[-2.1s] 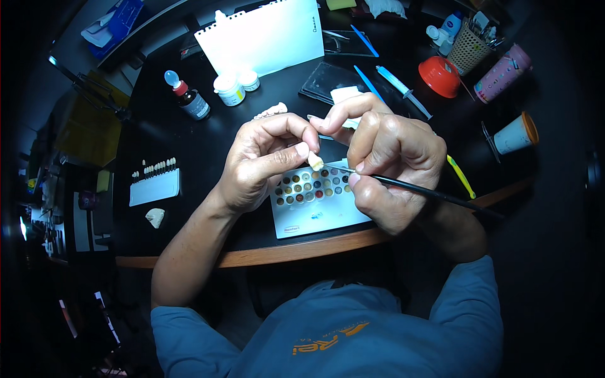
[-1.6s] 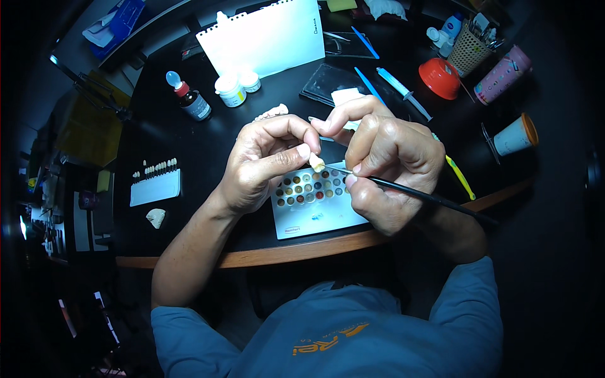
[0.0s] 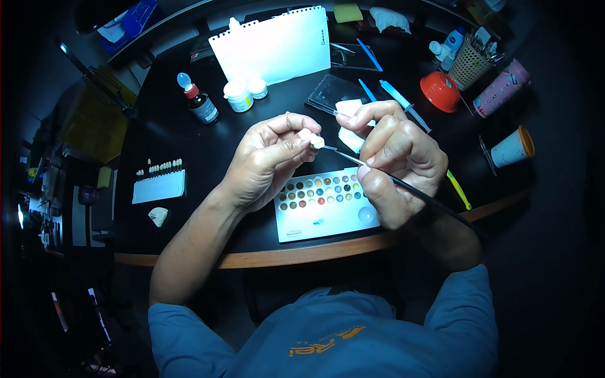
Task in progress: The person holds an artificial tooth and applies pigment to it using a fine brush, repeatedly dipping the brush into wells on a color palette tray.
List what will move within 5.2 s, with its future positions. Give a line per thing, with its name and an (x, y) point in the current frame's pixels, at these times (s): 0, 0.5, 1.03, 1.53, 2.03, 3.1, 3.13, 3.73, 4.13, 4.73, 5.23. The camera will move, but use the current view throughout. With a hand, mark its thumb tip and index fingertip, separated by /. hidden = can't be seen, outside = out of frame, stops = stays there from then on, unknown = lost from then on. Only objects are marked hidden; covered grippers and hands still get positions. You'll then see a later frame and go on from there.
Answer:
artificial tooth on a small die: (316, 141) (316, 135) (321, 163) stops
fine black-handled brush: (405, 185) (405, 165) (405, 209) stops
left hand: (307, 138)/(318, 133) (307, 139)/(316, 127) (312, 165)/(320, 155) (312, 166)/(321, 155) (312, 165)/(320, 155) (311, 165)/(320, 156) (311, 165)/(320, 156) (310, 167)/(319, 156) (311, 169)/(320, 158) stops
right hand: (369, 170)/(374, 169) (357, 147)/(366, 145) (363, 188)/(374, 188) (358, 189)/(367, 188) (359, 189)/(369, 189) (361, 187)/(372, 188) (361, 186)/(372, 188) (366, 186)/(376, 188) (367, 189)/(377, 190) (364, 194)/(375, 193) (359, 194)/(372, 192)

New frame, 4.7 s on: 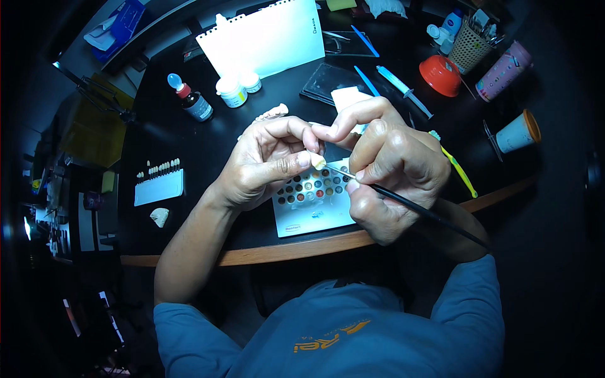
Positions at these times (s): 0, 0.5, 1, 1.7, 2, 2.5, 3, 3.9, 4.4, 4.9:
artificial tooth on a small die: (317, 161) (315, 160) (286, 128) (287, 132) (294, 140) (301, 151) (301, 151) (301, 151) (293, 131) (295, 128)
fine black-handled brush: (408, 203) (406, 204) (419, 165) (406, 168) (393, 183) (394, 199) (391, 203) (391, 200) (440, 127) (426, 172)
left hand: (305, 164)/(312, 151) (302, 164)/(312, 150) (281, 132)/(280, 121) (281, 137)/(278, 123) (285, 146)/(287, 133) (289, 155)/(292, 138) unknown
right hand: (361, 185)/(372, 184) (355, 186)/(368, 184) (371, 142)/(378, 149) (349, 153)/(358, 152) (340, 165)/(348, 162) (342, 178)/(357, 175) (333, 175)/(354, 173) (339, 175)/(356, 176) (380, 127)/(385, 117) (390, 177)/(389, 171)

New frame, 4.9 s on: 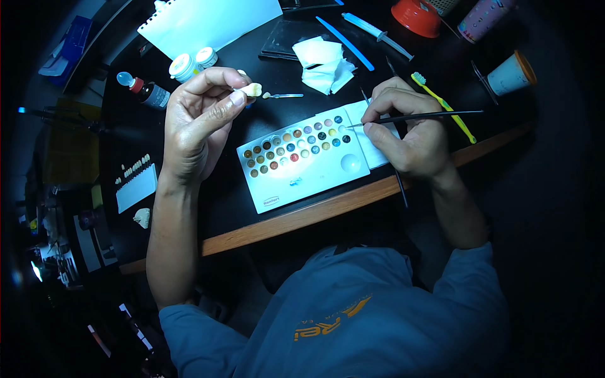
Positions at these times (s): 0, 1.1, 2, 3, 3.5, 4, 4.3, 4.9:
artificial tooth on a small die: (251, 91) (259, 105) (265, 119) (267, 120) (259, 84) (249, 68) (196, 51) hidden
fine black-handled brush: (414, 117) (412, 106) (398, 100) (398, 117) (335, 141) (296, 124) (308, 95) (308, 119)
left hand: (236, 98)/(240, 86) (245, 110)/(258, 90) (248, 120)/(262, 107) (254, 121)/(266, 106) (254, 87)/(260, 72) (247, 71)/(253, 59) (183, 49)/(197, 33) (168, 61)/(185, 47)
right hand: (374, 127)/(371, 122) (349, 118)/(340, 101) (324, 117)/(315, 107) (336, 127)/(328, 120) (293, 131)/(279, 123) (290, 124)/(268, 116) (288, 125)/(279, 119) (279, 139)/(279, 137)

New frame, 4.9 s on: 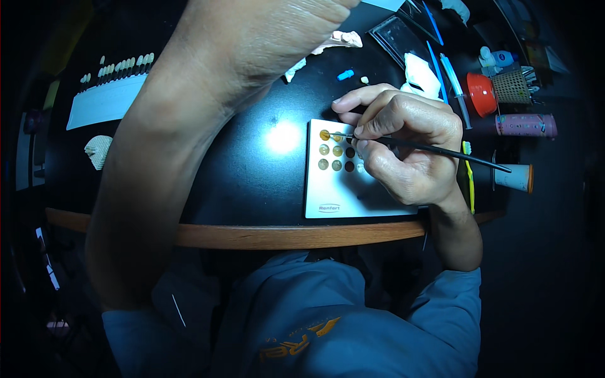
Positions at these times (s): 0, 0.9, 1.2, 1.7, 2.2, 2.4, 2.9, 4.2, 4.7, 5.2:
artificial tooth on a small die: hidden hidden hidden hidden hidden (420, 2) outside (433, 110) stops
fine black-handled brush: (422, 146) (420, 147) (422, 145) (420, 144) (422, 142) (425, 141) (436, 140) (499, 202) stops
left hand: outside outside outside outside outside outside outside (430, 107)/(429, 95) (426, 107)/(426, 93) (425, 106)/(427, 94)
right hand: (371, 140)/(372, 138) (365, 145)/(365, 139) (369, 144)/(366, 142) (364, 143)/(363, 137) (366, 143)/(365, 138) (369, 143)/(367, 140) (382, 136)/(381, 138) (471, 159)/(488, 166) (468, 159)/(484, 167) (469, 158)/(486, 162)

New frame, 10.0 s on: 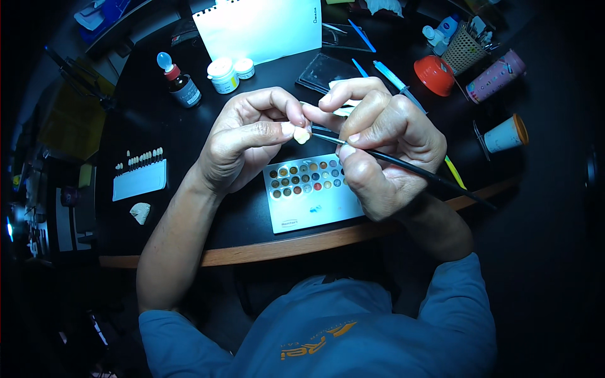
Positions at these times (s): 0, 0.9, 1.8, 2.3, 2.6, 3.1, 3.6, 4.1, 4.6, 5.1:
artificial tooth on a small die: (301, 134) hidden (302, 135) (303, 135) (305, 136) (304, 135) (309, 135) (309, 123) stops
fine black-handled brush: (405, 164) (403, 166) (401, 174) (401, 175) (402, 178) (400, 178) (405, 175) (405, 133) (404, 135) (404, 138)
right hand: (350, 150)/(355, 142) (341, 157)/(364, 157) (347, 159)/(356, 158) (348, 161)/(356, 159) (349, 160)/(358, 161) (349, 158)/(358, 158) (350, 159)/(363, 159) (361, 125)/(367, 128) stops

